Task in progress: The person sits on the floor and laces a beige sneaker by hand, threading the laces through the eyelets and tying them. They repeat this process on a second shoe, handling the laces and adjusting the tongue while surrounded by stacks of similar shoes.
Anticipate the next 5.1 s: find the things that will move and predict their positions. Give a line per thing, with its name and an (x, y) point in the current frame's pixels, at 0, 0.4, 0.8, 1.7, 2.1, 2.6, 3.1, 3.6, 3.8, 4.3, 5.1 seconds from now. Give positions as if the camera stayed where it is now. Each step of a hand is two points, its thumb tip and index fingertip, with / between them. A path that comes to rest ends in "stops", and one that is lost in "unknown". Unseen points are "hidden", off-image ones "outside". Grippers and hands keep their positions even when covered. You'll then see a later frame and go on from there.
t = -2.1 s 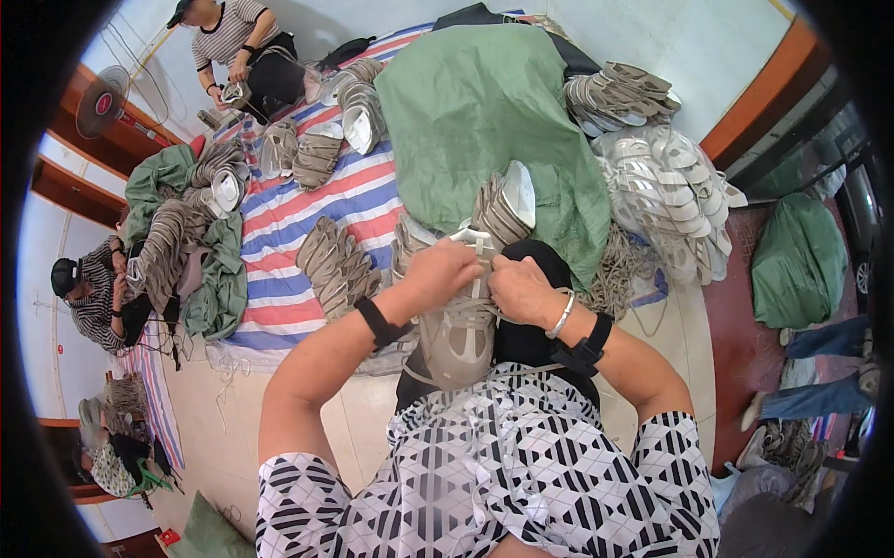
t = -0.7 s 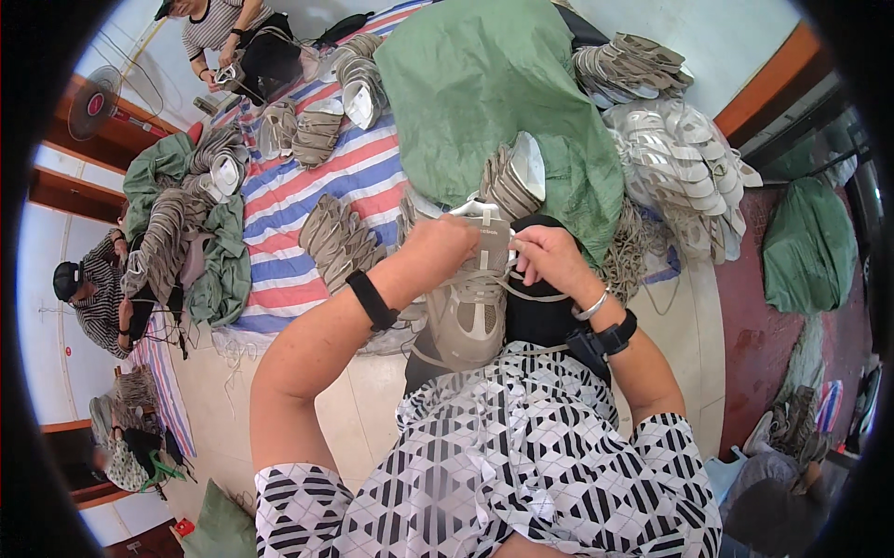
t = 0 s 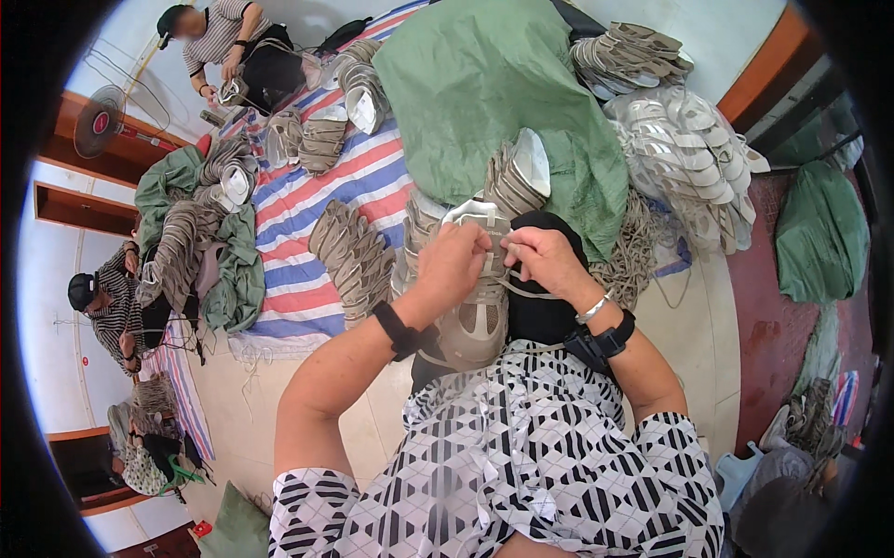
beige shoelace: (492, 276) (494, 274) (496, 274) (498, 277) (492, 276) (487, 277) (488, 279) (481, 280) (484, 278) (473, 263) (490, 276)
left hand: (474, 255)/(478, 242) (481, 256)/(484, 246) (489, 258)/(487, 246) (496, 261)/(497, 245) (466, 251)/(461, 247) (468, 254)/(461, 255) (476, 261)/(462, 257) (470, 271)/(454, 272) (470, 251)/(471, 267) (262, 228)/(266, 227) (474, 283)/(467, 270)
right hand: (513, 245)/(504, 246) (507, 231)/(499, 236) (516, 220)/(510, 216) (506, 244)/(505, 241) (506, 255)/(507, 257) (498, 254)/(502, 258) (495, 253)/(496, 264) (493, 269)/(505, 271) (508, 251)/(502, 264) (638, 215)/(634, 240) (516, 297)/(517, 286)

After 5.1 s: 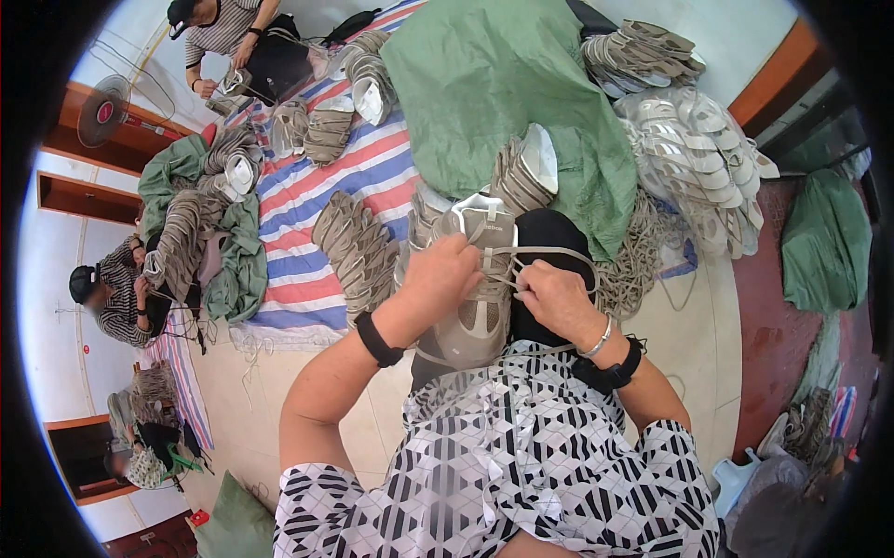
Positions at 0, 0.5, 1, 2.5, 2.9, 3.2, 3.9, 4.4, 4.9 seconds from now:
beige shoelace: (494, 273) (485, 269) (486, 264) (485, 264) (494, 269) (499, 268) (478, 265) stops
left hand: (479, 280)/(472, 266) (470, 262)/(448, 266) (442, 259)/(434, 249) (460, 263)/(459, 255) (468, 258)/(463, 250) (462, 253)/(461, 248) (432, 271)/(443, 268) (450, 275)/(450, 275) (435, 261)/(435, 260)
right hand: (521, 296)/(522, 284) (519, 258)/(527, 255) (576, 248)/(578, 245) (513, 254)/(520, 251) (555, 283)/(559, 289) (595, 251)/(594, 254) (520, 258)/(518, 261) (514, 270)/(512, 262) (522, 264)/(518, 257)

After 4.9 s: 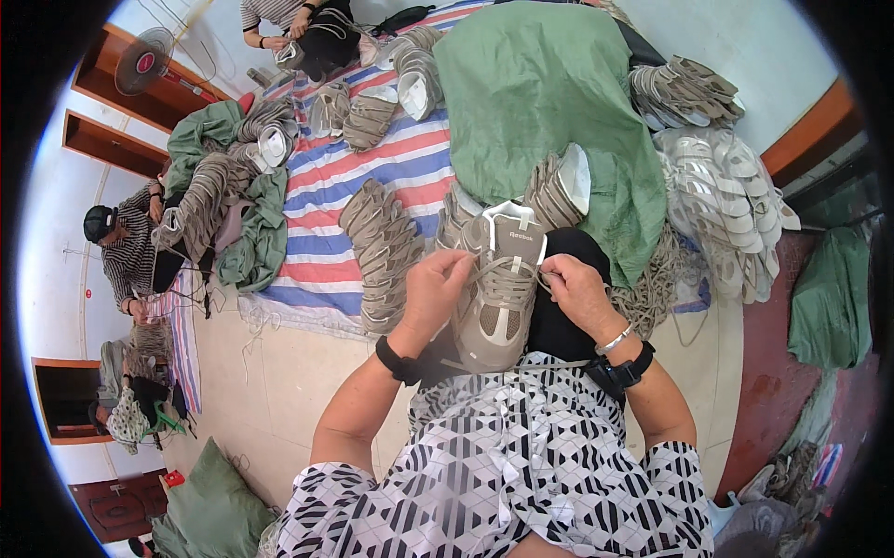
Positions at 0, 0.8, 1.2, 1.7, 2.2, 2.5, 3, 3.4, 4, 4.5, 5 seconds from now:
beige sneaker upper: (499, 290) (495, 292) (494, 293) (503, 301) (499, 299) (494, 299) (489, 289) (480, 297) (486, 294) (482, 303) (482, 303)
beige shoelace: (506, 278) (508, 279) (513, 281) (548, 287) (561, 280) (588, 246) (514, 269) (499, 278) (547, 244) (627, 257) (492, 263)
left hand: (469, 262)/(467, 261) (491, 251)/(492, 239) (478, 257)/(490, 244) (537, 277)/(538, 269) (546, 286)/(535, 278) (547, 265)/(541, 250) (484, 256)/(491, 246) (481, 261)/(481, 248) (490, 265)/(481, 252) (582, 256)/(591, 262) (278, 207)/(282, 204)
right hand: (550, 278)/(548, 271) (549, 272)/(548, 267) (549, 273)/(548, 270) (554, 270)/(556, 269) (558, 244)/(563, 247) unknown

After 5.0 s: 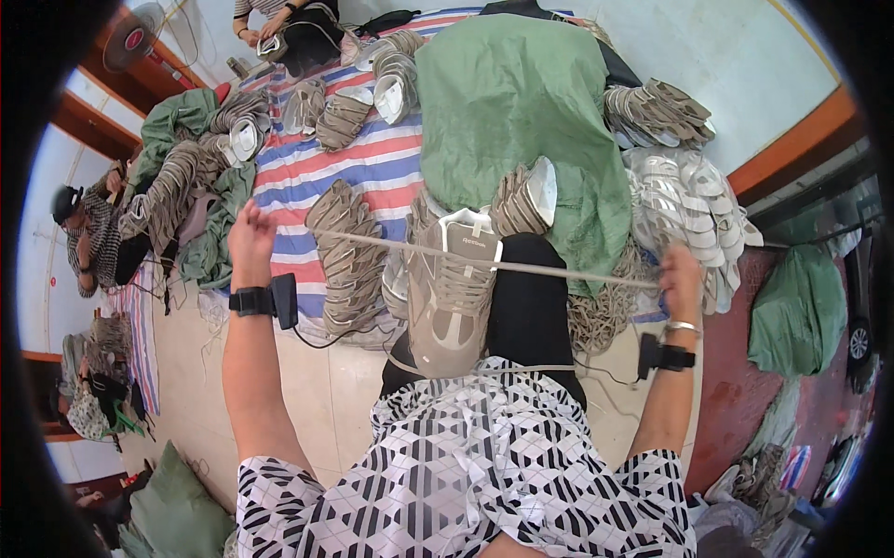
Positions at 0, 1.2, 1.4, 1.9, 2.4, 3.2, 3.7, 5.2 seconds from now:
beige shoelace: (461, 268) (464, 280) (464, 280) (466, 281) (470, 282) (477, 254) (479, 265) (458, 278)
left hand: (248, 200)/(253, 197) (423, 258)/(422, 263) (434, 253)/(429, 262) (450, 250)/(456, 232) (451, 261)/(443, 247) (486, 96)/(483, 106) (461, 195)/(472, 216) (331, 200)/(341, 200)
right hand: (669, 247)/(663, 250) (509, 271)/(507, 267) (515, 274)/(509, 267) (511, 267)/(509, 262) (518, 276)/(509, 268) (493, 142)/(485, 151) (564, 193)/(541, 204) (499, 267)/(503, 269)

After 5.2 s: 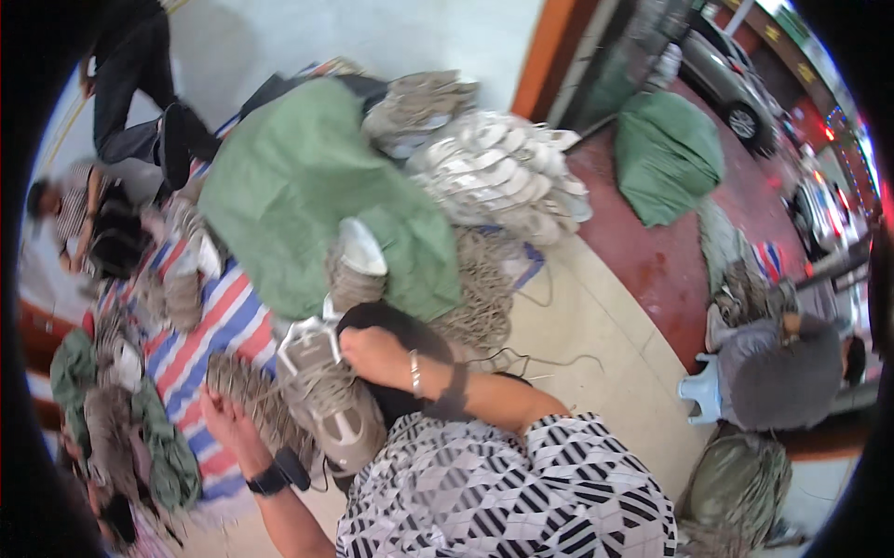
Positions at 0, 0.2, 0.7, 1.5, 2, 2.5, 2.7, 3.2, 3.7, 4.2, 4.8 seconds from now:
beige sneaker upper: (331, 398) (331, 397) (331, 402) (332, 398) (333, 398) (318, 406) stops
left hand: (202, 389)/(208, 384) (246, 367)/(254, 371) (260, 357)/(265, 369) (271, 367)/(279, 369) (277, 371)/(288, 375) (293, 369)/(302, 380) (291, 367)/(299, 380) (298, 360)/(297, 374) (277, 370)/(292, 383) (279, 378)/(299, 386) (282, 371)/(298, 379)
right hand: (345, 353)/(350, 352) (341, 356)/(343, 358) (336, 352)/(334, 347) (332, 346)/(326, 340) (335, 349)/(332, 342) (326, 313)/(326, 308) (311, 360)/(309, 357) (306, 361)/(304, 360) (336, 316)/(336, 314) (336, 323)/(341, 317) (360, 362)/(359, 359)

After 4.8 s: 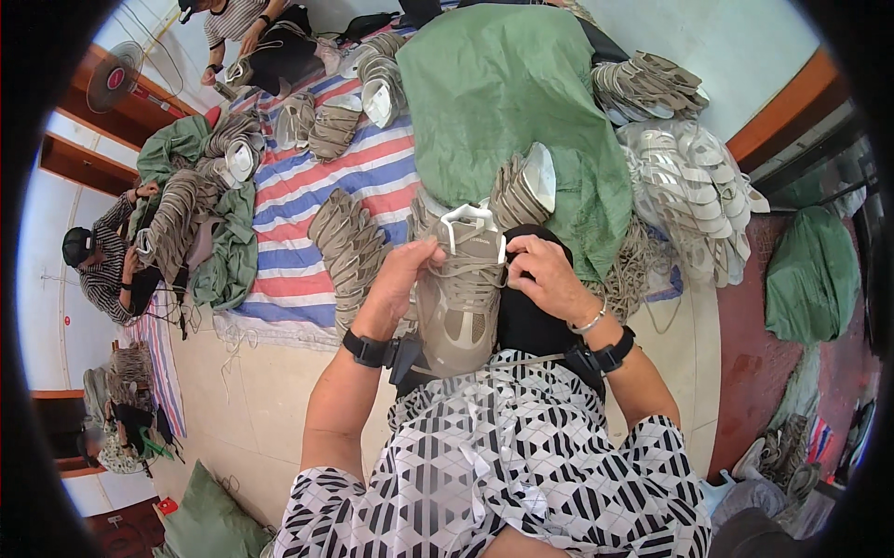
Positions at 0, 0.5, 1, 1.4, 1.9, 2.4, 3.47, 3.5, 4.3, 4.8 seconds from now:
beige sneaker upper: (461, 293) (461, 293) (459, 293) (441, 296) (436, 312) (447, 309) (427, 284) (428, 290) (419, 295) (426, 296)
beige shoelace: (471, 279) (471, 280) (468, 281) (441, 284) (441, 296) (449, 292) hidden hidden hidden hidden
stack of laced beige uppers: (423, 223) (423, 223) (423, 223) (423, 223) (368, 278) (405, 302) (435, 206) (430, 219) (423, 236) (430, 234)
small bunch of unlaced beige uppers: (532, 181) (532, 181) (532, 181) (532, 181) (532, 181) (532, 181) (532, 181) (532, 181) (534, 178) (550, 148)
left hand: (431, 240)/(441, 256) (432, 243)/(442, 262) (433, 262)/(436, 282) (385, 217)/(396, 219) (355, 252)/(374, 246) (425, 232)/(431, 221) (451, 227)/(449, 226) (445, 238)/(443, 239) (433, 261)/(432, 257) (454, 263)/(454, 247)
right hand: (515, 277)/(516, 273) (517, 271)/(520, 264) (503, 308)/(506, 300) (489, 262)/(483, 245) (475, 271)/(465, 264) (446, 228)/(440, 225) (557, 211)/(562, 190) (562, 216)/(569, 197) (523, 206)/(525, 204) (554, 167)/(552, 166)

